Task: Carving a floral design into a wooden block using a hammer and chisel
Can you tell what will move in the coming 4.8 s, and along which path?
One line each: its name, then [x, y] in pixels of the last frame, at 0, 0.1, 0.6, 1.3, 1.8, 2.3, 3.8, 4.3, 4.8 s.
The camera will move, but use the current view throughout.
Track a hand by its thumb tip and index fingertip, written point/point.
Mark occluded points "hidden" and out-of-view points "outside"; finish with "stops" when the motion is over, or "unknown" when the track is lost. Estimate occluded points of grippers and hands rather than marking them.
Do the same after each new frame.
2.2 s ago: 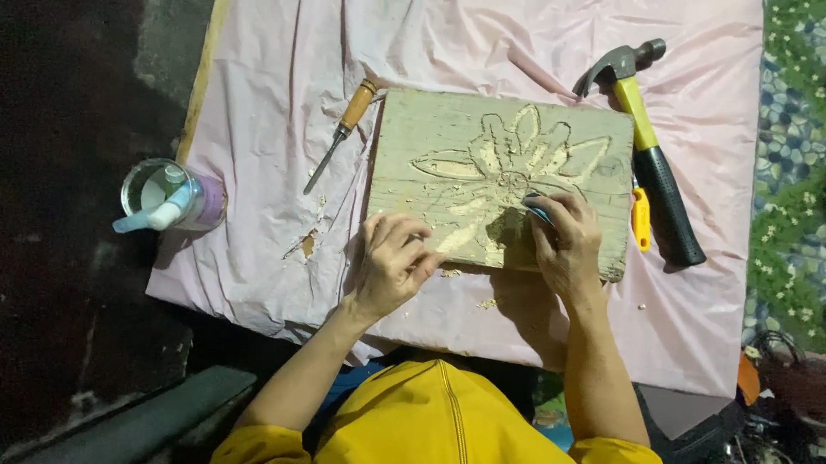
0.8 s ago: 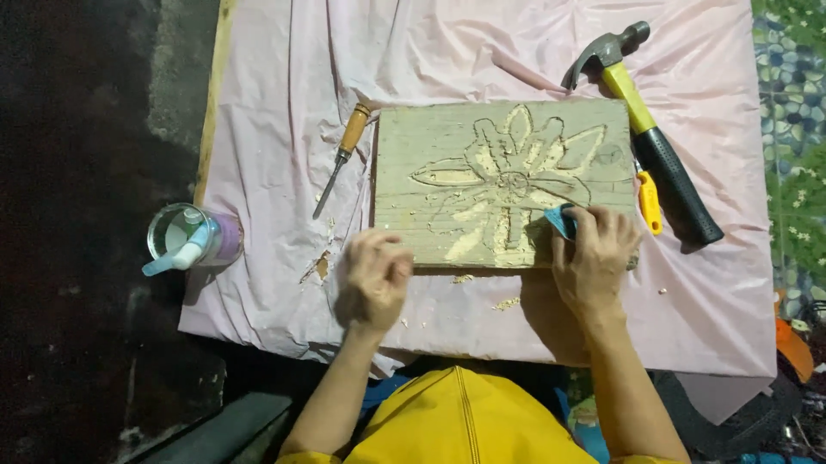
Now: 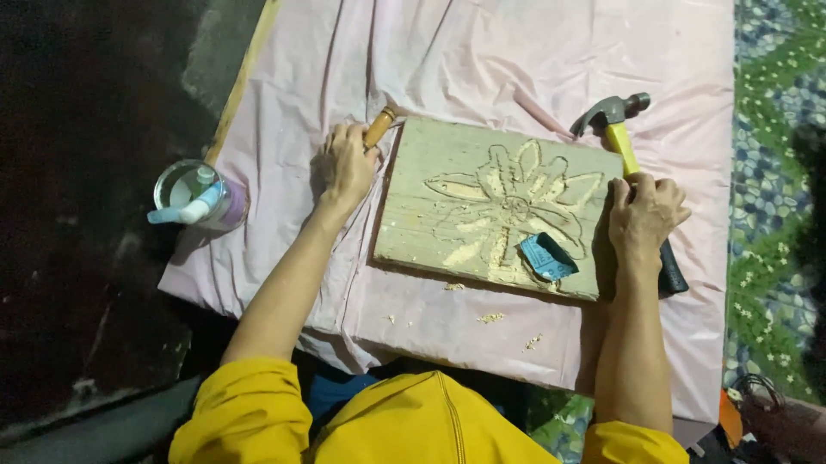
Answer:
claw hammer with yellow and black handle: [638, 187] [634, 187] [680, 189] [601, 316] [647, 359] [674, 391] [643, 232] [613, 167] [580, 152]
wooden-handled chisel: [355, 157] [351, 158] [404, 190] [498, 194] [531, 273] [536, 268] [363, 215] [483, 203] [459, 187]
left hand: [378, 150]/[367, 131] [369, 150]/[366, 136] [433, 194]/[445, 164] [529, 198]/[546, 186] [578, 289]/[592, 275] [569, 288]/[582, 263] [406, 204]/[395, 197] [510, 176]/[512, 179] [457, 138]/[474, 141]
right hand: [621, 178]/[629, 180] [626, 176]/[641, 169] [659, 184]/[680, 189] [596, 314]/[588, 316] [643, 355]/[627, 355] [663, 373]/[638, 415] [631, 188]/[634, 185] [584, 122]/[581, 130] [550, 121]/[547, 124]

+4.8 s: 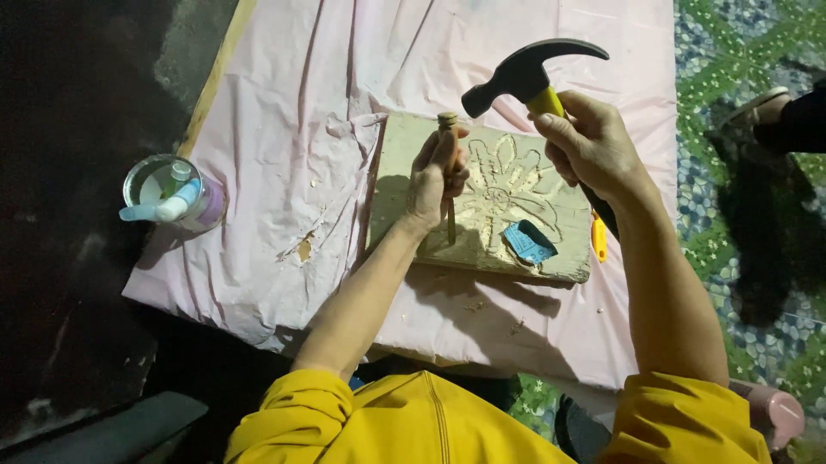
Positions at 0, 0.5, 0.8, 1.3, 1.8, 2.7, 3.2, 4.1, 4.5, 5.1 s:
claw hammer with yellow and black handle: [568, 142] [543, 121] [546, 123] [531, 136] [527, 135] [517, 123] [524, 121] [541, 114] [541, 128] [528, 136]
left hand: [448, 131]/[462, 135] [459, 146]/[461, 154] [458, 145]/[462, 147] [460, 149]/[459, 162] [454, 150]/[451, 143] [446, 144]/[450, 159] [453, 147]/[453, 159] [460, 150]/[459, 163] stops
right hand: [540, 113]/[535, 116] [492, 103]/[494, 104] [494, 103]/[494, 104] [480, 115]/[480, 119] [495, 100]/[493, 97] [470, 105]/[472, 88] [472, 100]/[473, 104] [499, 93]/[497, 81] [490, 108]/[492, 109] [484, 115]/[482, 110]

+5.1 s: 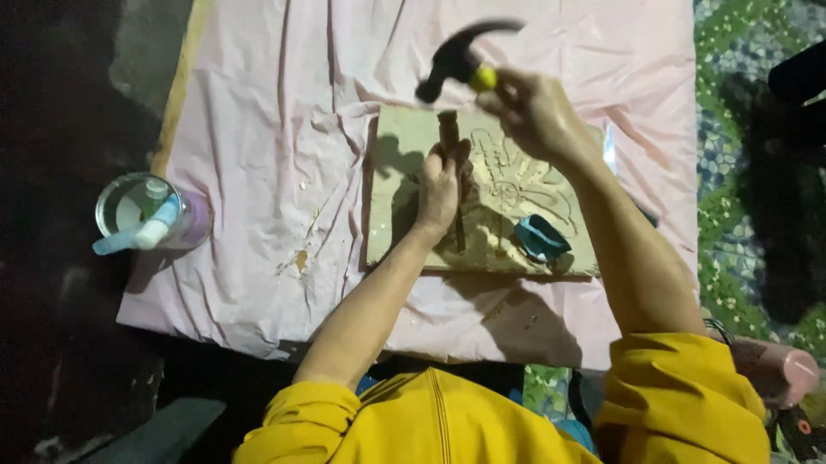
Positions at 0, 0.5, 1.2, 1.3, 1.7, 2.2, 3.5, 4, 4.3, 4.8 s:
claw hammer with yellow and black handle: [536, 120] [550, 111] [548, 130] [546, 122] [534, 114] [531, 127] [514, 133] [516, 135] [510, 129] [499, 104]
wooden-handled chisel: [454, 179] [453, 182] [444, 181] [442, 181] [436, 183] [440, 188] [430, 192] stops
left hand: [462, 144]/[465, 156] [465, 146]/[464, 157] [449, 147]/[450, 158] [443, 147]/[445, 152] [440, 161]/[437, 151] [445, 149]/[442, 166] [428, 158]/[429, 161] [423, 160]/[426, 173] stops
right hand: [485, 100]/[482, 93] [502, 86]/[497, 67] [498, 110]/[495, 96] [498, 102]/[496, 82] [484, 97]/[483, 75] [469, 110]/[475, 116] [460, 114]/[459, 109] [460, 117]/[468, 116] [453, 112]/[458, 105] [441, 90]/[440, 73]

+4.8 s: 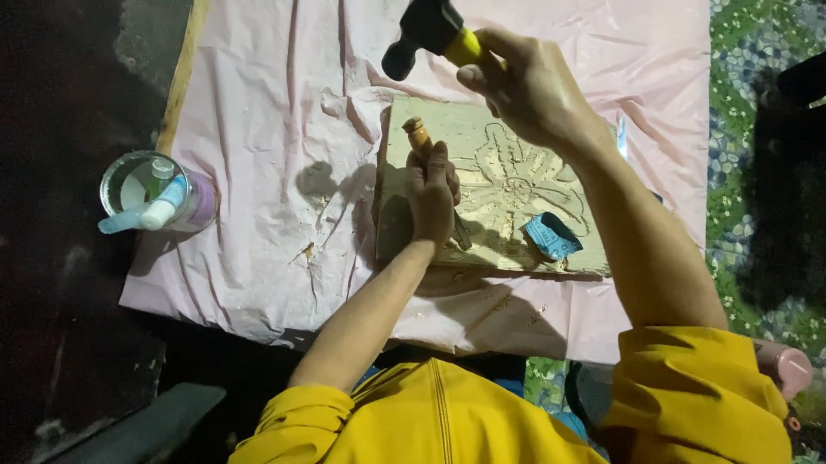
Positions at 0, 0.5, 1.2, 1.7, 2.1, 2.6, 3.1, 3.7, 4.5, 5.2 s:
claw hammer with yellow and black handle: [523, 90] [540, 101] [608, 208] [624, 269] [618, 278] [608, 286] [609, 292] [613, 297] stops
wooden-handled chisel: [440, 183] [441, 183] [460, 183] [461, 188] [473, 194] [476, 202] [488, 213] [496, 219] stops
left hand: [441, 146]/[441, 160] [443, 146]/[443, 161] [468, 163]/[469, 158] [472, 166]/[472, 164] [480, 181]/[490, 169] [490, 197]/[506, 178] [509, 211]/[512, 188] [522, 221]/[524, 189] [521, 217]/[524, 184] [522, 217]/[522, 206]
right hand: [464, 74]/[463, 55] [464, 81]/[466, 86] [595, 171]/[576, 162] [623, 237]/[604, 226] [617, 245]/[600, 237] [609, 255]/[595, 242] [609, 263]/[593, 249] [613, 270]/[598, 255] stops

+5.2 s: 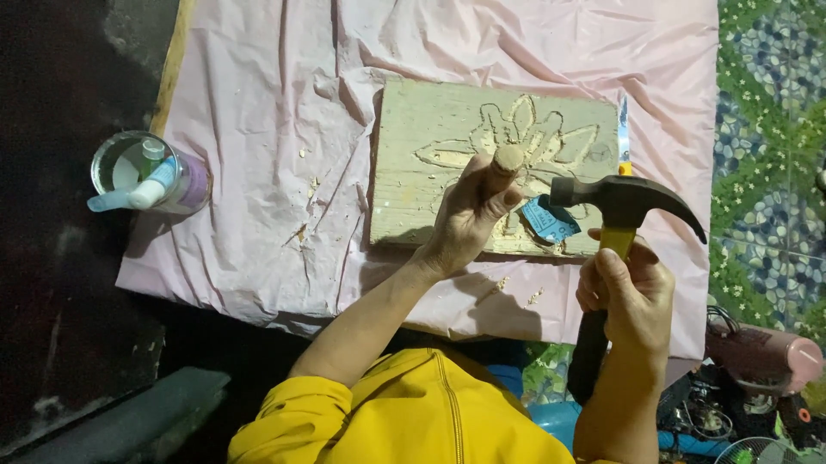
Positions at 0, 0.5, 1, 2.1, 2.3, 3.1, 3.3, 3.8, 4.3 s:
claw hammer with yellow and black handle: [607, 282] [608, 280] [617, 280] [750, 329] [741, 342] [689, 359] [684, 357] [669, 344] [698, 358]
wooden-handled chisel: [488, 195] [486, 194] [497, 199] [549, 225] [549, 238] [554, 239] [555, 250] [549, 237] [552, 238]
left hand: [513, 194]/[514, 183] [512, 195]/[513, 180] [523, 202]/[523, 186] [588, 247]/[585, 208] [589, 255]/[588, 221] [584, 250]/[590, 233] [597, 265]/[597, 241] [591, 257]/[589, 228] [592, 254]/[590, 228]
right hand: [606, 250]/[593, 235] [608, 248]/[596, 234] [612, 250]/[605, 229] [762, 305]/[751, 327] [769, 320]/[711, 362] [690, 325]/[691, 323] [683, 325]/[683, 315] [671, 318]/[669, 308] [724, 358]/[694, 363]

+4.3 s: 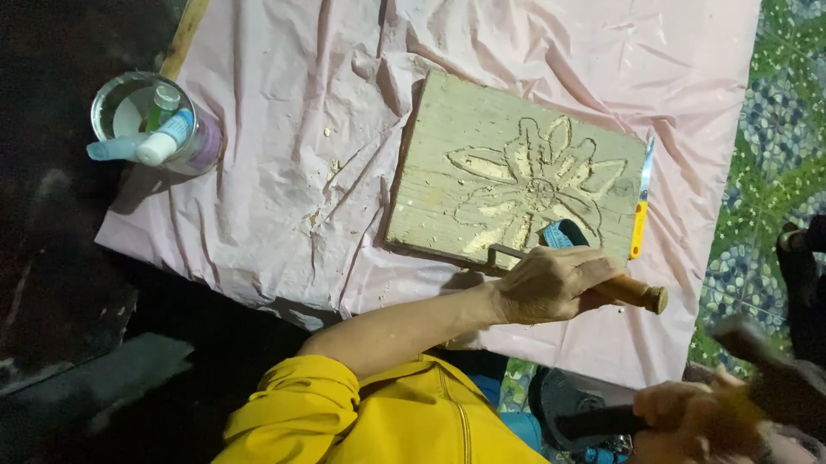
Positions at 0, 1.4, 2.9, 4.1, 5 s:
claw hammer with yellow and black handle: [697, 412] [677, 405] [666, 390] [652, 372] [655, 388]
left hand: [615, 297]/[621, 272] [612, 294]/[625, 278] [604, 279]/[629, 265] [611, 283]/[618, 268] [601, 290]/[596, 272]
right hand: [725, 417]/[691, 416] [684, 382]/[679, 381] [681, 366]/[670, 357] [657, 353]/[648, 362] [664, 364]/[645, 364]

